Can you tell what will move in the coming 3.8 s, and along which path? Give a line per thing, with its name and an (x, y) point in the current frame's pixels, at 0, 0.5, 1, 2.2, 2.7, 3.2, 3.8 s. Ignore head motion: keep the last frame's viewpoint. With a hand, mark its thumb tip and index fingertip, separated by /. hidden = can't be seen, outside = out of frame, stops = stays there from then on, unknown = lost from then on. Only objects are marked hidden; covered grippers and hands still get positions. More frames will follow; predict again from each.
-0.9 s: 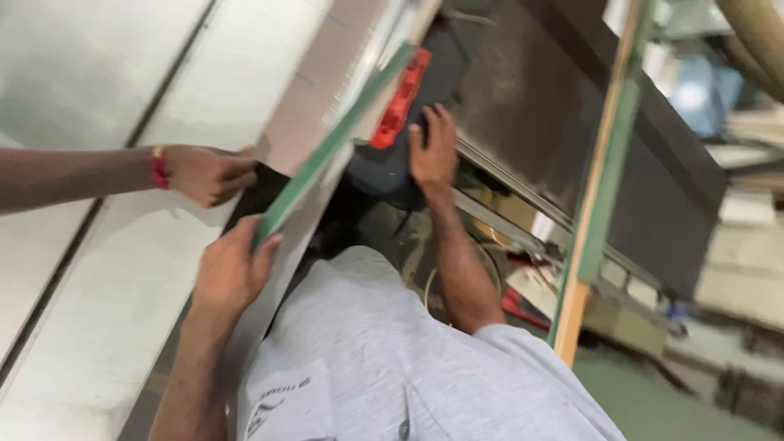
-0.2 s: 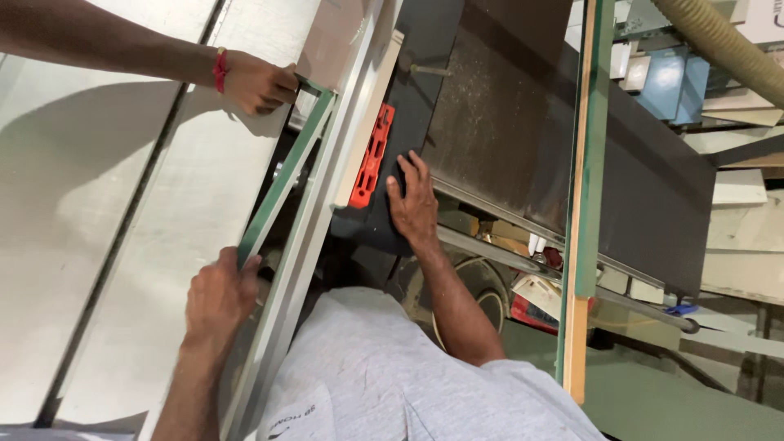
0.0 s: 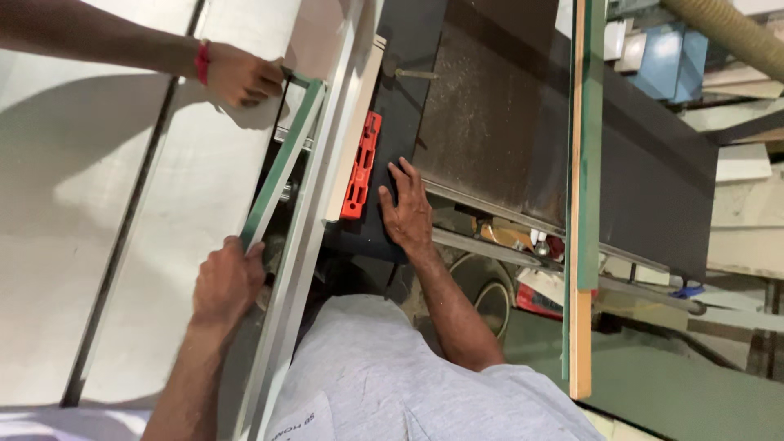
green-edged white push stick: (283, 163) (322, 69) outside (324, 242) (366, 245) (410, 249) (398, 227)
pinkish-brown laminated board: (317, 37) outside hidden hidden hidden hidden hidden
left hand: (257, 243)/(239, 255) (295, 140)/(277, 149) (345, 38)/(327, 49) (306, 337)/(287, 332) (355, 336)/(338, 326) (397, 338)/(371, 325) (381, 325)/(361, 322)
right hand: (381, 187)/(393, 165) (378, 186)/(393, 164) (379, 187)/(394, 166) (388, 204)/(401, 180) (388, 200)/(399, 178) (428, 181)/(427, 172) (417, 172)/(421, 156)

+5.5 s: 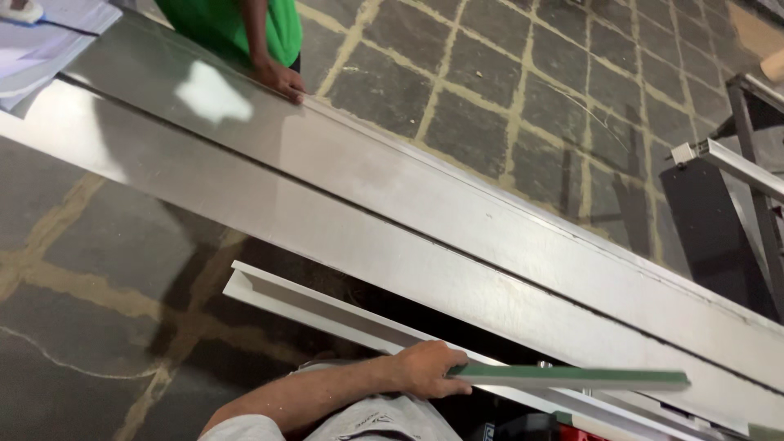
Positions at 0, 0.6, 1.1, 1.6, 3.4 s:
green-edged white push stick: (567, 377) (417, 230) (299, 169) (324, 162) (450, 249)
left hand: (469, 394)/(457, 375) (411, 281)/(409, 287) (324, 213)/(325, 222) (339, 209)/(339, 219) (410, 303)/(400, 291)

